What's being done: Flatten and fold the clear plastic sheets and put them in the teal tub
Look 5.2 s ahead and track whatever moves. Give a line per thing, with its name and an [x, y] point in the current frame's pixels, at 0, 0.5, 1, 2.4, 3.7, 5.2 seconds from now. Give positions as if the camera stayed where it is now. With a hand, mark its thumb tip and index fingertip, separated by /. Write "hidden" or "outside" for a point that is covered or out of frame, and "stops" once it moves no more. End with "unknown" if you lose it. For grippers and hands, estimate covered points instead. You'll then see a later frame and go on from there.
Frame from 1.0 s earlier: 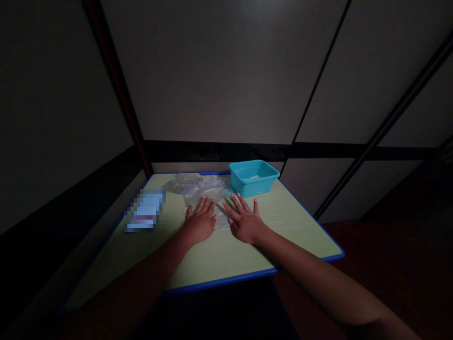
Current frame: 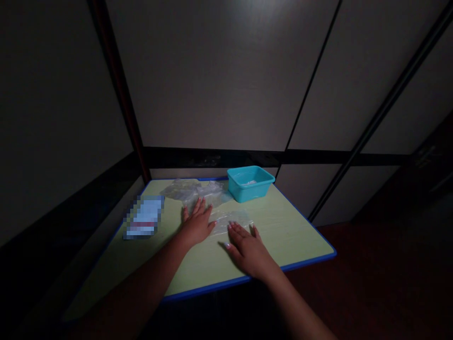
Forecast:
clear plastic sheet: [222, 222] [223, 224] [217, 223] [217, 222] [209, 222] [220, 222]
left hand: [214, 222]/[212, 207] [214, 220]/[215, 207] [210, 215]/[210, 218] [208, 225]/[204, 226] [188, 205]/[188, 208] unknown
right hand: [228, 245]/[227, 227] [242, 240]/[243, 220] [234, 210]/[231, 211] [235, 213]/[236, 214] [235, 211]/[237, 211] [235, 233]/[232, 214]

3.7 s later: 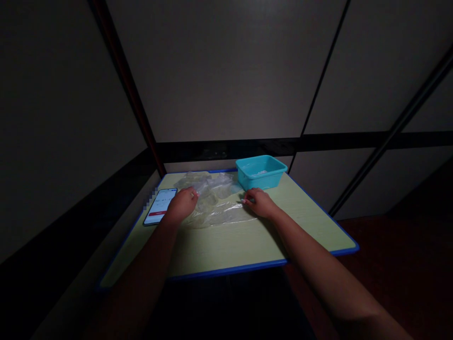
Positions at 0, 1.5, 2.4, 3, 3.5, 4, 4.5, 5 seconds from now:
clear plastic sheet: [218, 212] [229, 211] [219, 213] [218, 215] [218, 216] [217, 216] [218, 217] [222, 215]
right hand: [243, 201]/[246, 201] [243, 222]/[241, 204] [230, 221]/[224, 203] [230, 228]/[224, 204] [231, 229]/[224, 203] [226, 228]/[220, 204] unknown

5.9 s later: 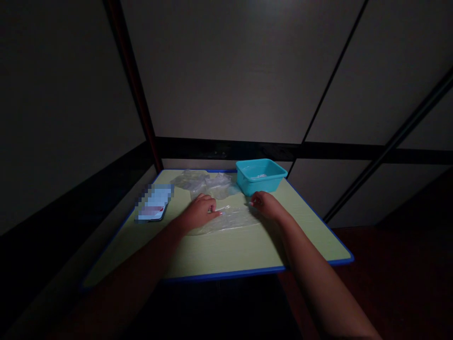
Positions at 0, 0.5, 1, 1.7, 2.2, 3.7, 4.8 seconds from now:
left hand: [219, 213]/[214, 213] [215, 208]/[211, 208] [218, 204]/[213, 209] [229, 220]/[235, 207] [222, 210]/[224, 201] [224, 228]/[229, 210] [227, 228]/[229, 208]
right hand: [252, 203]/[251, 203] [246, 201]/[247, 204] [241, 208]/[246, 213] [255, 201]/[254, 202] [250, 205]/[253, 207] [247, 214]/[249, 208] [248, 215]/[254, 209]

